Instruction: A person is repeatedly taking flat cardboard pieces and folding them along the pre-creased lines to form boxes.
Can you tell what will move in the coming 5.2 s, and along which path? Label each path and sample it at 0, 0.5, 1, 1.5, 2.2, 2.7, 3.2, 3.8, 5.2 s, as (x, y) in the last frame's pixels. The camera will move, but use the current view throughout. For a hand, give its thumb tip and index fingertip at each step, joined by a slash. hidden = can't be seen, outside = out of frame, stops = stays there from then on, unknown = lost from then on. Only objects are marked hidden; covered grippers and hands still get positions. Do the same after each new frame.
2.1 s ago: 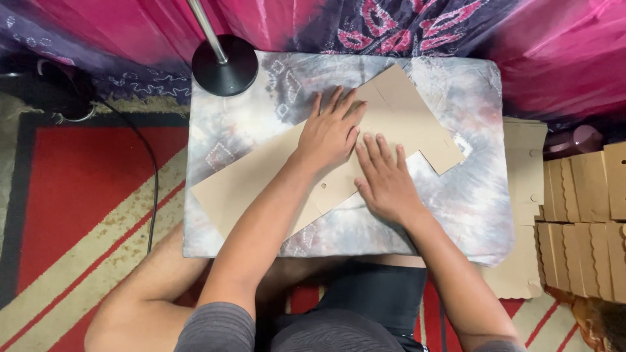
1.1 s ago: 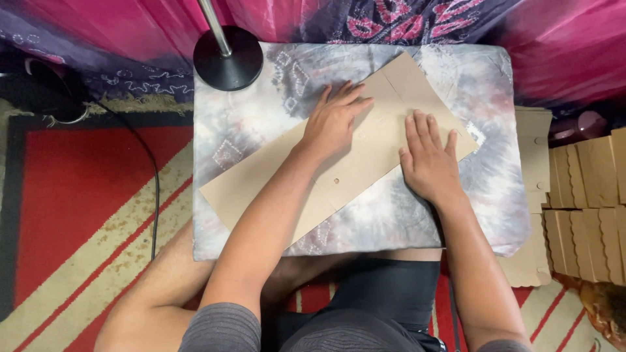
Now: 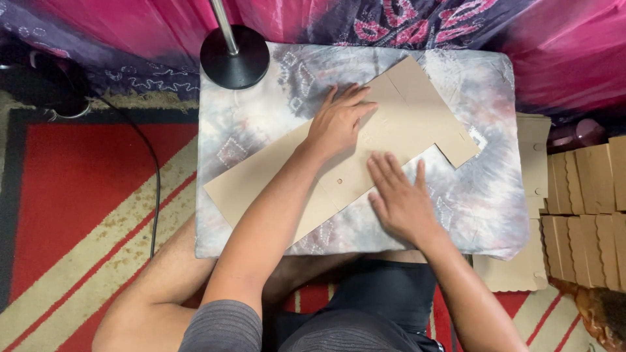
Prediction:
right hand: (369, 195)/(368, 161) (350, 213)/(357, 172) (360, 207)/(368, 168) (364, 191)/(377, 154) (366, 212)/(361, 178) (361, 220)/(357, 182) (359, 204)/(368, 165) (355, 207)/(364, 169) (402, 165)/(408, 134)

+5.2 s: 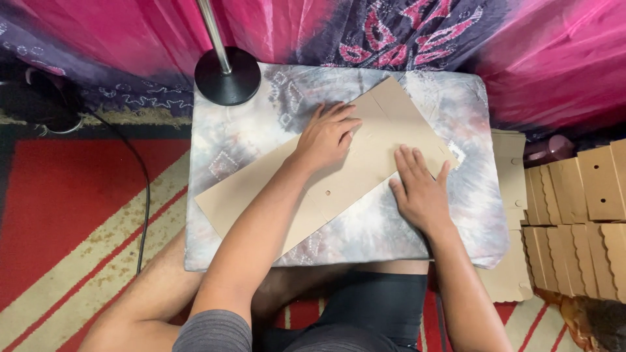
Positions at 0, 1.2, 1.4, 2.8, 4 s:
flat brown cardboard box blank: (327, 164) (327, 164) (328, 169) (336, 174) (329, 168)
left hand: (350, 133)/(360, 122) (342, 185)/(346, 160) (338, 206)/(339, 179) (248, 262)/(269, 242) (314, 197)/(313, 168)
right hand: (391, 181)/(396, 152) (377, 183)/(382, 154) (388, 176)/(398, 148) (371, 216)/(372, 183) (331, 228)/(333, 187)

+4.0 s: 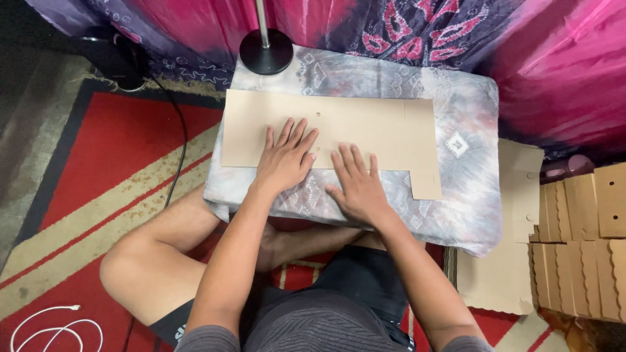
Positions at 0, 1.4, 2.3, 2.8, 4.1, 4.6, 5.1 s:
right hand: (324, 187)/(332, 153) (330, 196)/(345, 162) (354, 178)/(364, 151) (323, 196)/(334, 161) (358, 176)/(370, 147) (337, 198)/(345, 165) (356, 176)/(368, 147)

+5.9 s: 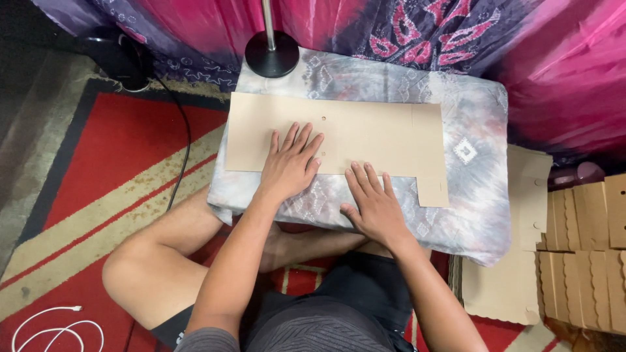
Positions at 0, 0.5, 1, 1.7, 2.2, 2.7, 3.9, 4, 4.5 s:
left hand: (319, 161)/(322, 136) (318, 160)/(323, 136) (322, 167)/(331, 148) (416, 213)/(418, 178) (361, 211)/(355, 176) (425, 209)/(425, 175) (422, 209)/(424, 174) (408, 211)/(413, 178) (382, 207)/(374, 170)
right hand: (339, 204)/(346, 172) (324, 199)/(337, 163) (407, 159)/(407, 136) (428, 133)/(419, 120) (429, 130)/(419, 116) (429, 129)/(421, 114) stops

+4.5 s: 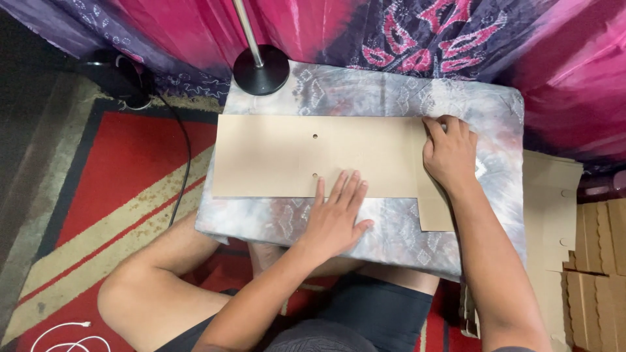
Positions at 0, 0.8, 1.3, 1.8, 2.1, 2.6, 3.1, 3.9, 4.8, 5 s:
left hand: (373, 224)/(366, 184) (360, 209)/(363, 177) (428, 216)/(432, 184) (370, 212)/(371, 178) (428, 214)/(433, 183) (357, 214)/(360, 183) (408, 214)/(414, 180) (377, 214)/(379, 179) (372, 207)/(372, 173) (425, 215)/(429, 181)

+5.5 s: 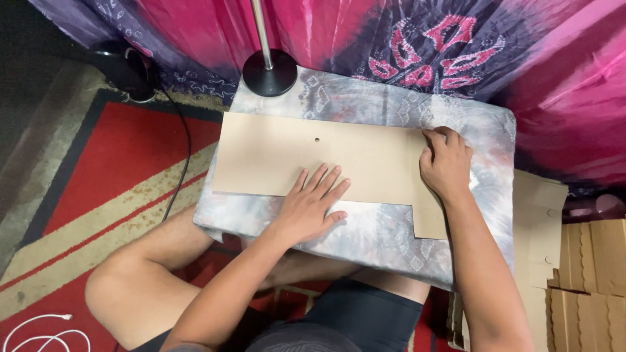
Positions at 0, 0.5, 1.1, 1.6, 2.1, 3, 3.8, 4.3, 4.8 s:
left hand: (347, 216)/(348, 183) (422, 223)/(429, 193) (350, 210)/(352, 177) (410, 222)/(419, 191) (345, 212)/(344, 180) (349, 210)/(352, 180) (400, 219)/(408, 188) (359, 215)/(361, 181) (412, 217)/(420, 188)

